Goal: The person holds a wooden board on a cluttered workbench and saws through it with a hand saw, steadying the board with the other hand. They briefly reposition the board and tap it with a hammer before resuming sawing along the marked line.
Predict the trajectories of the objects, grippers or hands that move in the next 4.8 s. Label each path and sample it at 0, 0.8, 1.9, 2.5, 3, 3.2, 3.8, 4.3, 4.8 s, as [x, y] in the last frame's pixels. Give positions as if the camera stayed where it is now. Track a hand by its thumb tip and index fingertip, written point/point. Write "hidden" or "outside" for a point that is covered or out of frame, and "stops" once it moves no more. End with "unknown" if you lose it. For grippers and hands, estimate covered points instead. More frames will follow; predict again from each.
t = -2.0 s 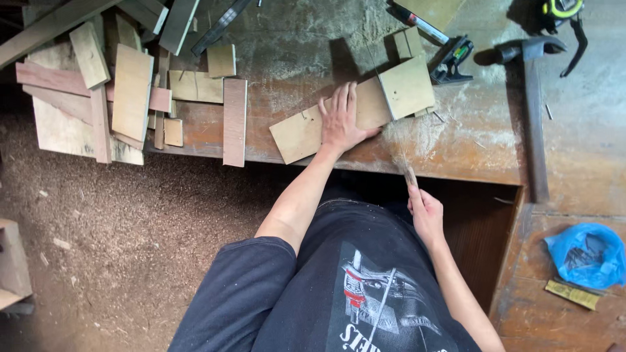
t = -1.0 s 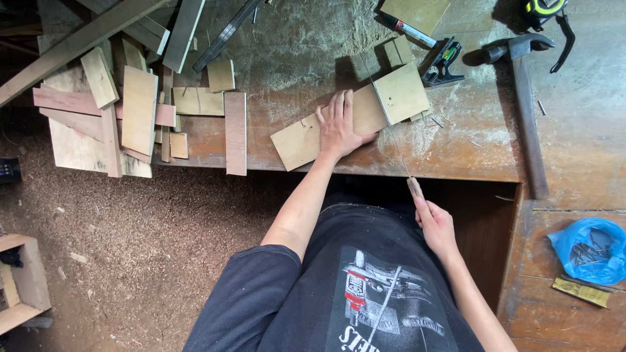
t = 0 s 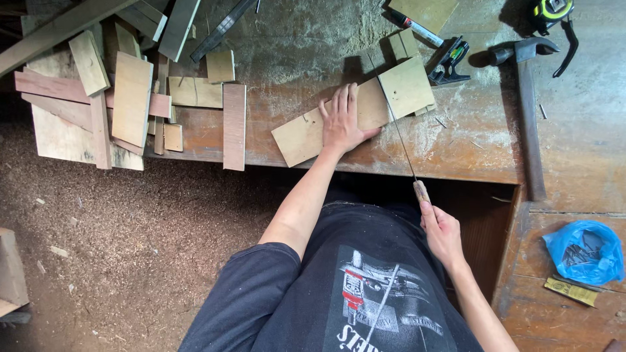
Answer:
light plywood board: [354, 111] [359, 112] [343, 106] [340, 108] [346, 102] [362, 95] [380, 86] [405, 74] [390, 78]
hand saw with wooden handle: [404, 147] [409, 147] [396, 144] [393, 143] [399, 140] [414, 138] [434, 134] [464, 118] [448, 124]
small wooden support block: [407, 49] [407, 49] [407, 49] [407, 49] [407, 49] [407, 49] [407, 49] [417, 43] [419, 96]
left hand: [379, 132]/[352, 82] [383, 133]/[359, 81] [367, 129]/[345, 71] [365, 130]/[343, 73] [371, 125]/[348, 67] [386, 120]/[365, 59] [408, 112]/[388, 46] [447, 114]/[437, 82] [431, 109]/[433, 99]
right hand: [425, 205]/[424, 226] [427, 212]/[424, 230] [411, 211]/[415, 223] [414, 211]/[414, 223] [419, 212]/[419, 220] [424, 211]/[425, 222] [444, 197]/[440, 212] [477, 184]/[474, 201] [463, 186]/[461, 204]

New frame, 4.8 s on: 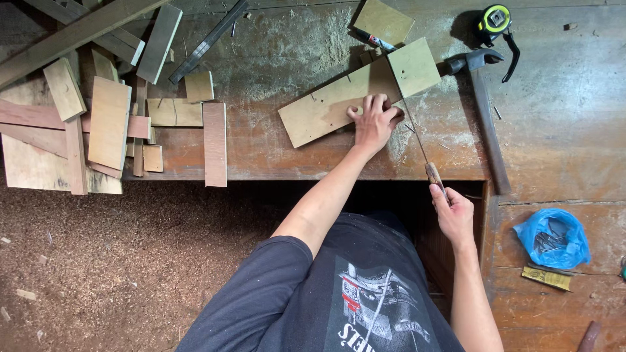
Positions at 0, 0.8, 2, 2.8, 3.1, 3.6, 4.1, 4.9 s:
light plywood board: [359, 93] [322, 112] [344, 108] [347, 103] [348, 104] [349, 107] [350, 120] [318, 122]
hand saw with wooden handle: [415, 131] [373, 150] [382, 157] [381, 159] [387, 150] [388, 108] [390, 100] [353, 125]
small wooden support block: [384, 106] [338, 136] stops
left hand: [398, 119]/[399, 110] [346, 150]/[329, 93] [349, 140]/[343, 82] [347, 136]/[357, 72] [350, 139]/[353, 73] [349, 139]/[352, 77] [352, 149]/[354, 92] [327, 150]/[312, 99]
right hand: [433, 186]/[434, 203] [387, 209]/[387, 224] [381, 224]/[374, 236] [377, 224]/[372, 238] [385, 218]/[380, 235] [391, 170]/[385, 191] [390, 159]/[383, 181] [367, 180]/[368, 200]

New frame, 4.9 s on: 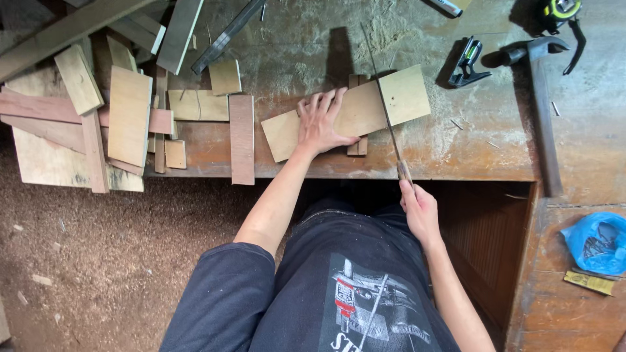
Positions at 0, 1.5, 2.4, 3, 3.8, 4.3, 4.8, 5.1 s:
light plywood board: [347, 113] [355, 113] [352, 109] [351, 111] [339, 126] [334, 133] stops
hand saw with wooden handle: [387, 117] [394, 140] [398, 144] [401, 159] [439, 89] [439, 76] stops
left hand: [356, 144]/[342, 88] [363, 143]/[354, 85] [361, 139]/[348, 82] [359, 141]/[349, 83] [343, 154]/[341, 98] [346, 148]/[335, 104] stops
right hand: [401, 177]/[401, 198] [412, 206]/[409, 227] [415, 206]/[415, 225] [416, 214]/[413, 229] [453, 137]/[464, 140] [403, 103]/[405, 121] [402, 103]/[403, 123] [404, 100]/[403, 113]

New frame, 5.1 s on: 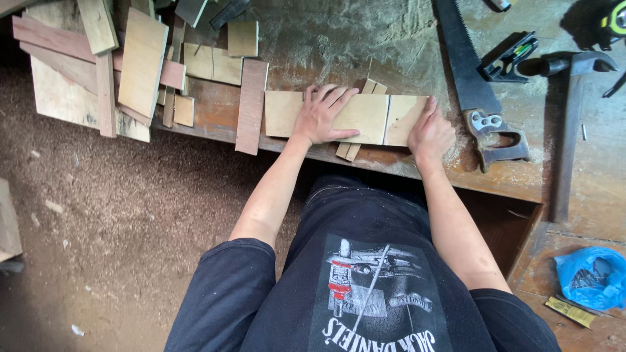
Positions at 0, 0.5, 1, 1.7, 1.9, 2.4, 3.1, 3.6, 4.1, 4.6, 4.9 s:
light plywood board: [349, 117] [350, 118] [346, 116] [349, 96] stops
claw hammer: [571, 120] [571, 120] [568, 123] [449, 126] [429, 124] [453, 118] [450, 120] [454, 120] [447, 123] [451, 125] [459, 125]
left hand: [358, 135]/[354, 89] [358, 136]/[354, 89] [357, 131]/[349, 88] [364, 104]/[337, 59] [365, 104]/[335, 57] [365, 103]/[337, 59] [366, 105]/[339, 60] [366, 107]/[340, 62] [366, 107]/[339, 62] [371, 110]/[340, 57] [335, 146]/[342, 75]
right hand: [431, 97]/[427, 110] [430, 97]/[437, 102] [541, 164]/[564, 161] [443, 170]/[445, 184] [440, 168]/[440, 181] [457, 163]/[451, 182] [457, 167]/[449, 185] [459, 167]/[452, 186] [454, 167]/[447, 186] [455, 169]/[447, 188] [460, 171]/[450, 190]

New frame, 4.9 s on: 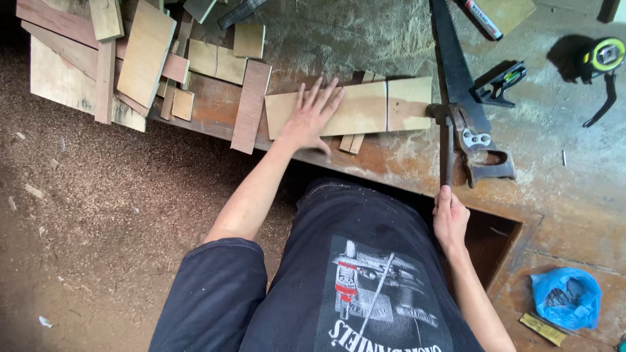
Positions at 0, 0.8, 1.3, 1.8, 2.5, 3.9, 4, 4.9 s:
claw hammer: [447, 144] [454, 160] [425, 156] [412, 157] [418, 157] [408, 160] [408, 160] [463, 149]
left hand: [329, 154]/[342, 87] [331, 82]/[338, 76] [344, 92]/[341, 68] stops
right hand: [445, 187]/[435, 205] [445, 179]/[433, 195] [429, 201]/[420, 216] [427, 211]/[421, 227] [433, 216]/[423, 228] [434, 215]/[424, 230] [433, 215]/[424, 230] [483, 205]/[472, 213]

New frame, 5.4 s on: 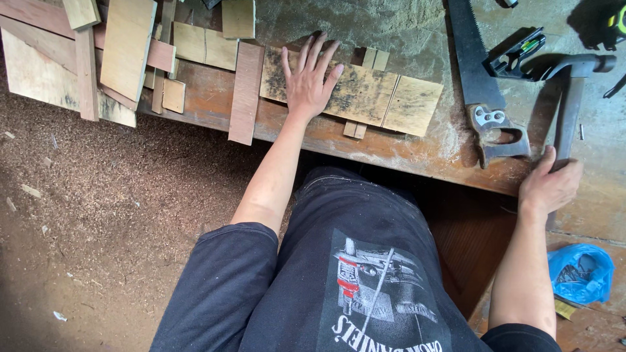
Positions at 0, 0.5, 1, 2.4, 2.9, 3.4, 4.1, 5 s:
light plywood board: [350, 92] [349, 91] [353, 92] [369, 99] stops
hand saw with wooden handle: [478, 78] [477, 82] [432, 107] [400, 140] [395, 141] [397, 137] [395, 137] [399, 131]
claw hammer: [570, 110] [561, 176] stops
left hand: [340, 68]/[334, 41] [340, 67]/[334, 39] [341, 67]/[334, 42] [363, 89]/[369, 62] [361, 88]/[366, 67] [359, 88]/[363, 67] [357, 86]/[360, 64] [358, 83]/[361, 62]
right hand: [550, 148]/[563, 163] [487, 164]/[492, 145] [407, 181]/[412, 175] [366, 205]/[371, 203] [363, 210]/[365, 210] [362, 211]/[366, 209] [362, 210]/[366, 209] [367, 207]/[370, 206]

